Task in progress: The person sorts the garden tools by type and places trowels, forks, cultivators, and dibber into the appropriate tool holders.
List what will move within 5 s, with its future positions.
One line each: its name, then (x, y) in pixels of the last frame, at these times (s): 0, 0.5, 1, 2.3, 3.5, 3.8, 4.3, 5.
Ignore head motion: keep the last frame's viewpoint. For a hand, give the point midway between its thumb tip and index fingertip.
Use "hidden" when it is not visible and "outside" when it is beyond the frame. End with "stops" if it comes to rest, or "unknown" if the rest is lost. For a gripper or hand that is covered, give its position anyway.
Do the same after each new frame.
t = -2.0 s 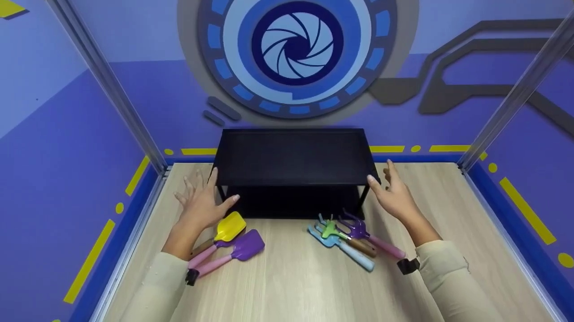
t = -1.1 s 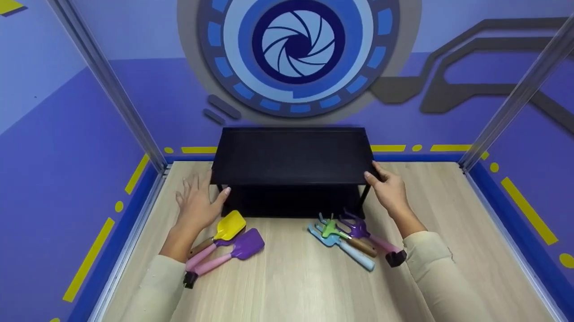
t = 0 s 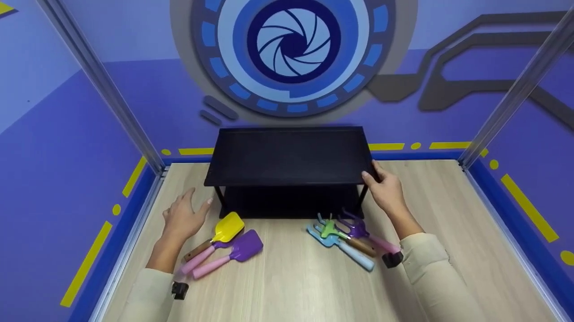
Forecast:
left hand: (206, 198) (203, 217) (208, 242) (205, 251) (209, 255) (212, 258) stops

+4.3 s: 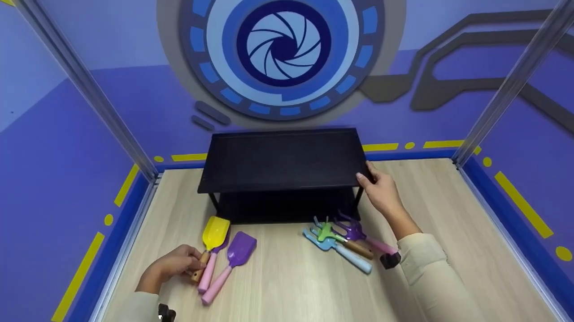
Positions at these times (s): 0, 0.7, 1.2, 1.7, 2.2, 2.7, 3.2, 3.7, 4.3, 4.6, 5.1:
yellow trowel with wooden handle: (209, 247) (209, 248) (205, 249) (200, 246) (192, 236) (188, 231) (189, 228) (187, 222) (183, 209) (182, 206) (179, 205)
left hand: (208, 267) (207, 267) (206, 269) (206, 266) (204, 256) (200, 250) (203, 245) (199, 236) (198, 222) (197, 219) (194, 217)

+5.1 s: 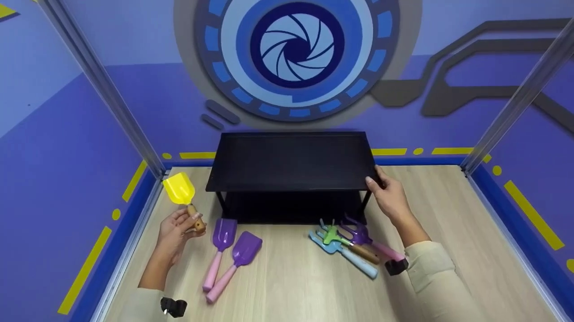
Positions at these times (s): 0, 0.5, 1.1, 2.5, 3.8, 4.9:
yellow trowel with wooden handle: (187, 202) (188, 199) (187, 195) (195, 184) (233, 171) (242, 171)
left hand: (202, 215) (203, 212) (202, 209) (208, 199) (239, 186) (248, 182)

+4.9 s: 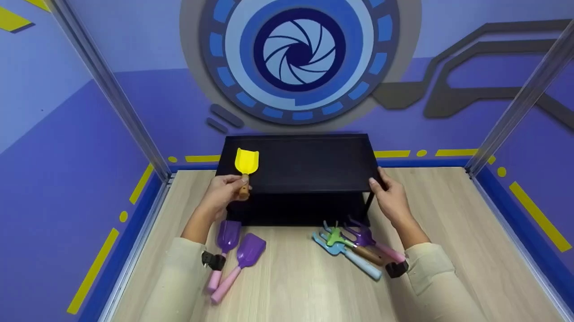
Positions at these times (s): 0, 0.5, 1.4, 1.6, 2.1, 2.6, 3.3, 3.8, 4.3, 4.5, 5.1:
yellow trowel with wooden handle: (246, 173) (247, 171) (252, 166) (253, 165) (253, 164) (254, 163) stops
left hand: (252, 184) (253, 182) (256, 178) (256, 177) stops

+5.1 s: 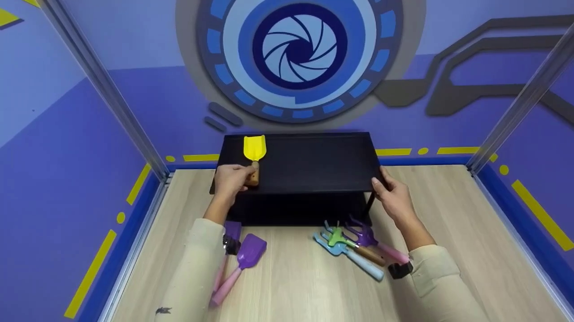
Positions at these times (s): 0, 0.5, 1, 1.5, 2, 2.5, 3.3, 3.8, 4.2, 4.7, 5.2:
left hand: (258, 174) (258, 175) (258, 175) (259, 172) (259, 172) (258, 171) (247, 169) (241, 169) (229, 175) (221, 205) (225, 231)

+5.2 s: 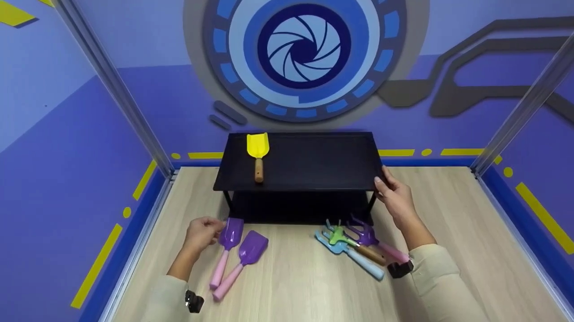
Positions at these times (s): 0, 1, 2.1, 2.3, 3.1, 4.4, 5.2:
purple trowel with pink handle: (227, 250) (227, 249) (226, 251) (226, 250) (225, 246) (221, 239) (217, 236)
left hand: (228, 228) (232, 257) (231, 259) (233, 258) (232, 254) (228, 247) (225, 244)

